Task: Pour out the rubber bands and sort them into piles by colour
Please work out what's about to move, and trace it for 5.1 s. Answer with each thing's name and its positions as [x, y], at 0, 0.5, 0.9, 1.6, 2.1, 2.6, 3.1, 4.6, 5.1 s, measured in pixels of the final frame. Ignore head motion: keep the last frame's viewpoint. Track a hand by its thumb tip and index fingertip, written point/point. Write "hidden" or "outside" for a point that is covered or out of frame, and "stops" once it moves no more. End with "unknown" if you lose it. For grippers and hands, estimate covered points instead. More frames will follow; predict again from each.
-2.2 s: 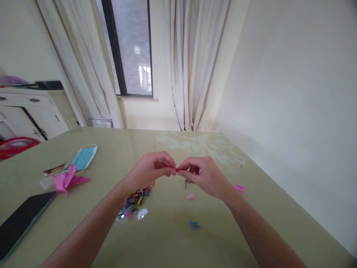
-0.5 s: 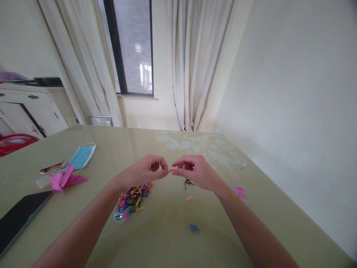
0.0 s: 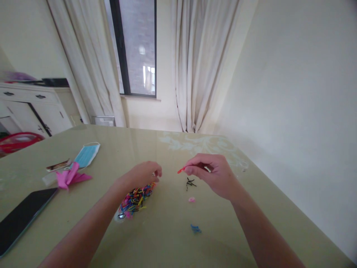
red-orange rubber band: [181, 170] [185, 173] [185, 159] hidden hidden hidden hidden hidden hidden
pink rubber band: hidden hidden hidden [169, 173] [176, 170] [194, 194] [195, 197] hidden hidden
left hand: [157, 179]/[159, 179] [153, 183]/[155, 186] [155, 182]/[158, 184] [171, 174]/[170, 175] [175, 171]/[175, 171] [157, 186]/[162, 186] [156, 182]/[159, 185] [192, 194]/[191, 197] [188, 190]/[189, 193]
right hand: [184, 168]/[183, 171] [189, 168]/[186, 173] [188, 160]/[187, 162] [178, 166]/[178, 172] [178, 170]/[177, 176] [200, 196]/[195, 195] [197, 193]/[198, 198] [192, 193]/[192, 194] [195, 192]/[195, 195]

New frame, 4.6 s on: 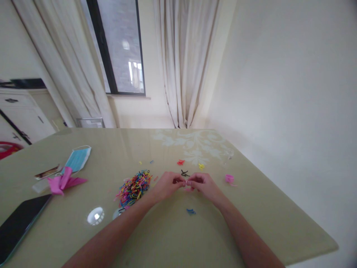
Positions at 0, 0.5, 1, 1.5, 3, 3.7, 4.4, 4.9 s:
pale pink rubber band: [186, 182] [187, 181] [190, 180] [189, 178] [193, 180] [190, 188] [194, 177] [197, 174]
small bunch of blue rubber bands: [191, 211] [191, 211] [191, 211] [191, 211] [191, 211] [191, 211] [192, 212] [195, 225]
left hand: [186, 184]/[186, 187] [183, 181]/[184, 183] [188, 181]/[188, 182] [183, 183]/[184, 184] [192, 187]/[190, 186] [189, 188]/[186, 187] [191, 206]/[192, 201] [190, 210]/[189, 211]
right hand: [186, 182]/[186, 183] [189, 182]/[189, 184] [188, 180]/[188, 183] [190, 178]/[190, 181] [192, 178]/[192, 182] [186, 188]/[187, 189] [191, 177]/[191, 179] [194, 174]/[195, 178]

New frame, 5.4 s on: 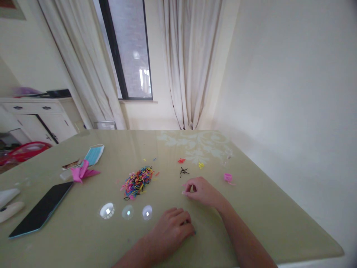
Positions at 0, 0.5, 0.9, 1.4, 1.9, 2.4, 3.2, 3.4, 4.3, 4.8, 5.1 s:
pale pink rubber band: [184, 193] [187, 204] [187, 201] [187, 198] [187, 195] stops
yellow rubber band: hidden hidden hidden hidden hidden [178, 181] [175, 154] [181, 154] hidden hidden hidden
red-orange rubber band: hidden hidden hidden hidden hidden hidden hidden hidden [153, 163] [161, 167] [167, 157]
right hand: [185, 195]/[187, 198] [187, 202]/[189, 198] [187, 186]/[186, 186] [189, 184]/[188, 184] [190, 177]/[190, 179] [179, 181]/[179, 182] [179, 151]/[177, 152] [184, 151]/[183, 152] [186, 157]/[185, 161] [164, 165]/[161, 168] [169, 157]/[165, 161]

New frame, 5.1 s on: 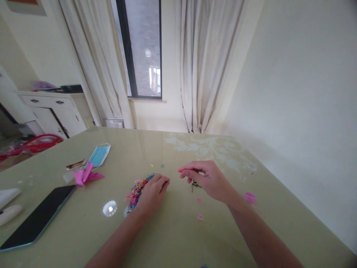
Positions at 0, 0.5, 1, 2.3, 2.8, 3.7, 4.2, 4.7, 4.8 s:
red-orange rubber band: [181, 170] [194, 178] [194, 168] hidden hidden hidden hidden hidden hidden
red-orange rubber band: hidden hidden hidden hidden hidden [175, 182] [188, 180] [197, 175] [194, 171]
left hand: [168, 182]/[171, 184] [165, 182]/[170, 182] [168, 181]/[170, 179] [170, 180]/[169, 175] [165, 184]/[165, 187] [173, 183]/[174, 183] [162, 181]/[164, 179] [160, 182]/[160, 184] [160, 182]/[160, 183]
right hand: [184, 172]/[178, 175] [199, 183]/[191, 184] [196, 166]/[194, 169] [179, 179]/[178, 179] [208, 166]/[207, 168] [177, 183]/[175, 186] [196, 181]/[193, 180] [202, 175]/[200, 175] [199, 169]/[197, 170]

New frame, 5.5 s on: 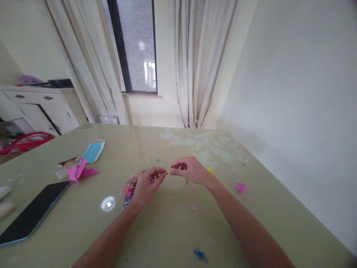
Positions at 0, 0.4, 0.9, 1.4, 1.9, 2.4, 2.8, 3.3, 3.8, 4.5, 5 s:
yellow rubber band: [168, 173] [170, 167] [189, 198] [197, 202] [210, 170] hidden hidden hidden hidden hidden hidden
yellow rubber band: hidden hidden hidden hidden hidden [181, 183] [186, 184] [194, 190] [209, 170] hidden hidden
red-orange rubber band: hidden hidden hidden hidden hidden hidden hidden hidden hidden [173, 178] [182, 191]
left hand: [166, 173]/[166, 172] [164, 175]/[165, 169] [157, 178]/[158, 183] [163, 177]/[165, 178] [172, 180]/[174, 180] [179, 184]/[179, 181] [175, 181]/[177, 176] [154, 177]/[154, 176] [154, 176]/[154, 179] [170, 178]/[171, 181] [180, 189]/[180, 192]
right hand: [172, 171]/[172, 169] [173, 170]/[172, 171] [200, 203]/[194, 208] [201, 204]/[200, 210] [213, 172]/[210, 173] [193, 177]/[191, 177] [190, 185]/[187, 185] [199, 189]/[195, 191] [212, 169]/[210, 170] [197, 174]/[195, 172] [183, 189]/[182, 192]

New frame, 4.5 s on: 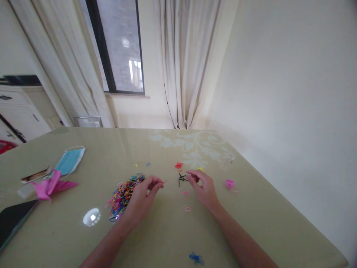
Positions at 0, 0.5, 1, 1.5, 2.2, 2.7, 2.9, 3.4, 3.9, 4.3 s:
red-orange rubber band: [165, 182] [174, 195] [175, 191] [178, 193] [185, 189] [179, 167] hidden hidden hidden hidden
left hand: [161, 183]/[162, 186] [172, 193]/[173, 196] [173, 191]/[174, 195] [172, 191]/[173, 194] [147, 184]/[148, 184] [148, 180]/[150, 181] [152, 176]/[154, 179] [169, 186]/[169, 183] [172, 190]/[168, 189] [170, 188]/[169, 184]
right hand: [188, 175]/[186, 174] [175, 193]/[175, 196] [179, 191]/[178, 193] [183, 194]/[181, 196] [191, 192]/[189, 191] [179, 165]/[180, 168] [181, 169]/[181, 169] [170, 190]/[169, 185] [171, 190]/[170, 191] [177, 186]/[176, 189]

